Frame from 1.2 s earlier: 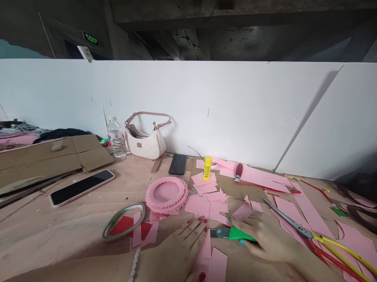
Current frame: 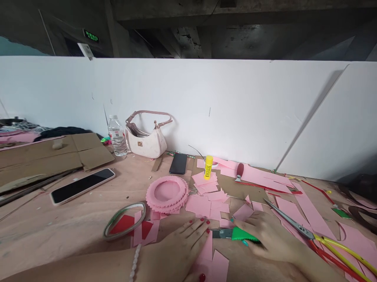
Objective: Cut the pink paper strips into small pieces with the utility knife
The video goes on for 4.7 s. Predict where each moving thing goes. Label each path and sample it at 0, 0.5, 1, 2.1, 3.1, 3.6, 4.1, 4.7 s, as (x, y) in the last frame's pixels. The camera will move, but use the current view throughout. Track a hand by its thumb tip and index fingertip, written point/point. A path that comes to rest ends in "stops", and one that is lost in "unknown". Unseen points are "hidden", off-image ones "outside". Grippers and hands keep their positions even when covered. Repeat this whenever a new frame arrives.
green utility knife: (236, 234) (232, 235) hidden (228, 236) (231, 232) (228, 233) (231, 233) (231, 236)
wide pink paper strip: (204, 254) (204, 253) (204, 254) (205, 254) (199, 246) (200, 246) (200, 246) (195, 252)
left hand: (206, 277)/(211, 232) (206, 277)/(211, 232) (207, 277)/(211, 232) (208, 273)/(212, 234) (199, 258)/(204, 222) (198, 259)/(206, 225) (194, 263)/(207, 223) (197, 243)/(209, 221)

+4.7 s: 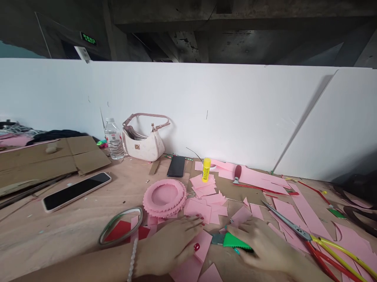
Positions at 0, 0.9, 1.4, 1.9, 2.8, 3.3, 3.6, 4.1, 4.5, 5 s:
green utility knife: (229, 240) (229, 237) (227, 237) (226, 237) (222, 237) (224, 238) (221, 240) (224, 238) (220, 237) (220, 236)
left hand: (196, 248)/(207, 224) outside/(200, 229) outside/(200, 230) outside/(202, 230) outside/(197, 229) outside/(202, 233) outside/(198, 239) outside/(197, 237) outside/(196, 238) outside/(197, 237)
right hand: (244, 248)/(226, 233) (241, 245)/(229, 234) (239, 245)/(226, 232) (237, 243)/(225, 229) (232, 244)/(223, 229) (235, 244)/(226, 233) (234, 248)/(227, 243) (235, 244)/(225, 235) (231, 244)/(220, 234) (231, 242)/(220, 228)

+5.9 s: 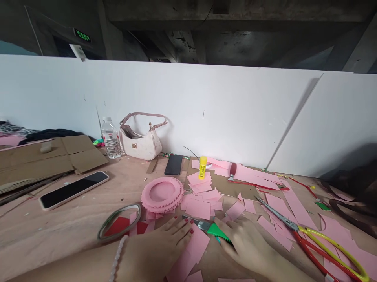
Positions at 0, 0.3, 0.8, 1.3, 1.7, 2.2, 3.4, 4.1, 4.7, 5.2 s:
green utility knife: (214, 230) (211, 227) (217, 219) (220, 213) (220, 212) (223, 211) (223, 235) (226, 232) (227, 229) (229, 226)
wide pink paper strip: (191, 251) (192, 249) (192, 246) (186, 251) (183, 251) (183, 252) (192, 234) (198, 236) (196, 238) (195, 238)
left hand: outside/(193, 230) outside/(194, 233) (184, 269)/(194, 232) (191, 235)/(196, 221) (192, 219)/(198, 213) (190, 240)/(204, 226) (191, 230)/(199, 231) (200, 277)/(202, 232) (193, 254)/(199, 230) (193, 266)/(202, 225)
right hand: (222, 236)/(215, 226) (220, 235)/(212, 220) (225, 226)/(215, 217) (228, 221)/(219, 215) (229, 220)/(222, 218) (229, 218)/(219, 212) (236, 241)/(219, 228) (238, 236)/(224, 227) (237, 232)/(225, 224) (241, 231)/(230, 226)

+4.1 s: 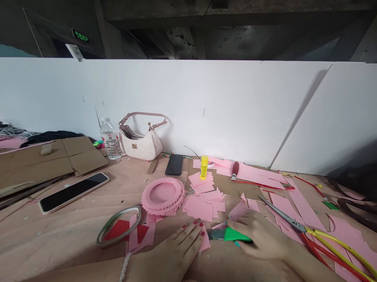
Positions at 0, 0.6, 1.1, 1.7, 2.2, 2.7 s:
green utility knife: (230, 234) (230, 230) (233, 228) (235, 229) (244, 261) (245, 263)
wide pink paper strip: (200, 239) (198, 241) (197, 241) (198, 243) (199, 260) (200, 258)
left hand: outside/(205, 235) (195, 259)/(202, 233) (195, 271)/(204, 227) (192, 263)/(208, 230) (190, 268)/(215, 248) (193, 280)/(208, 236)
right hand: (242, 239)/(227, 228) (241, 235)/(229, 226) (245, 233)/(234, 228) (246, 235)/(240, 235) (259, 273)/(238, 248) (259, 273)/(237, 252)

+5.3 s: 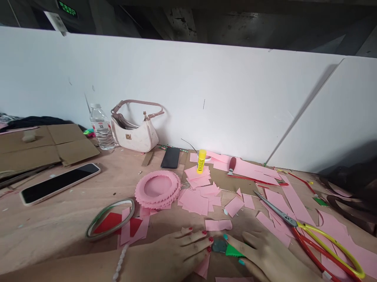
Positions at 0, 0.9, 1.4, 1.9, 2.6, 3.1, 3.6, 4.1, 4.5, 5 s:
green utility knife: hidden (225, 247) (234, 236) (234, 236) stops
wide pink paper strip: (202, 262) (202, 264) (209, 238) (207, 239) (207, 240) (207, 240) (208, 242) stops
left hand: (197, 271)/(216, 252) (193, 278)/(216, 251) outside/(206, 230) outside/(207, 224) (194, 270)/(207, 221) (191, 270)/(210, 224) (190, 270)/(210, 228) (189, 270)/(210, 228) (187, 274)/(211, 229) (187, 275)/(211, 230)

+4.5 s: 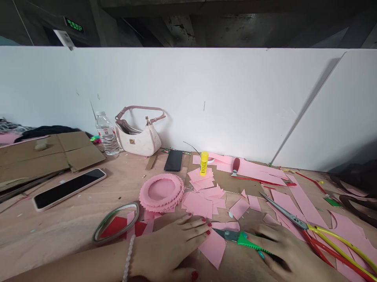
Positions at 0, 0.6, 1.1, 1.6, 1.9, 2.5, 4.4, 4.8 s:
green utility knife: (243, 239) (242, 241) (239, 240) (236, 239) (236, 237) (229, 236) outside outside
wide pink paper strip: (213, 248) (213, 249) (214, 250) (214, 250) (214, 251) (213, 251) hidden (216, 275)

